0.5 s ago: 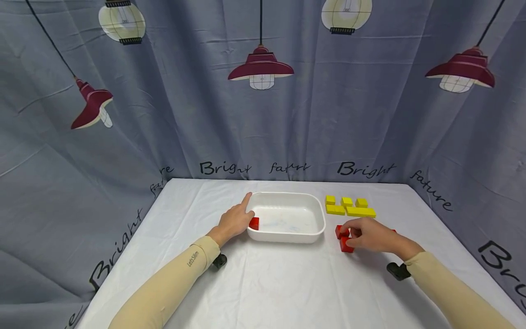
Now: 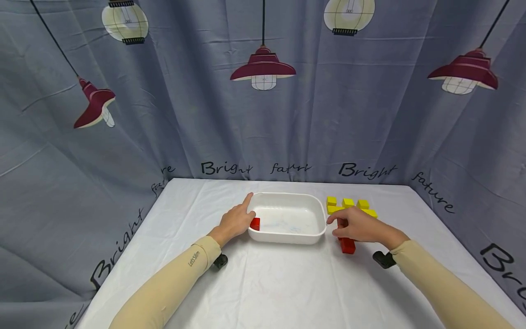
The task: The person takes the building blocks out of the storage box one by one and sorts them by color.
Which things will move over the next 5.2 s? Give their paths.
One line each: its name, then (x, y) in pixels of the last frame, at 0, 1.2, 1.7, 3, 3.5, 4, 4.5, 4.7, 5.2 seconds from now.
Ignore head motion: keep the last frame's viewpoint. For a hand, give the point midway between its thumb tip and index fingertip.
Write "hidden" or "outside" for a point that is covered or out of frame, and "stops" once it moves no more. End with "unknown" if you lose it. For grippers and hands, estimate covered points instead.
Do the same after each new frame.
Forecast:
red cube block: (255, 224) (255, 224) (255, 224) (255, 224) (257, 223) (266, 220) (281, 216) (288, 216) (311, 225)
right hand: (337, 230) (293, 214) (279, 212) (262, 224) (264, 224) (272, 219) (288, 216) (296, 215) (319, 225)

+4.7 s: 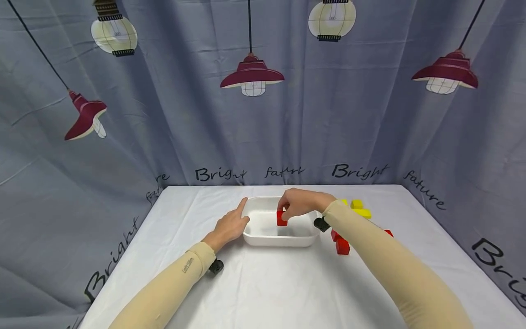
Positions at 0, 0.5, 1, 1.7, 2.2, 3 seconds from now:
red cube block: (281, 218) (304, 227) (328, 234) (354, 242) (365, 246) (370, 249)
right hand: (289, 218) (312, 227) (334, 234) (362, 244) (371, 246) (376, 248)

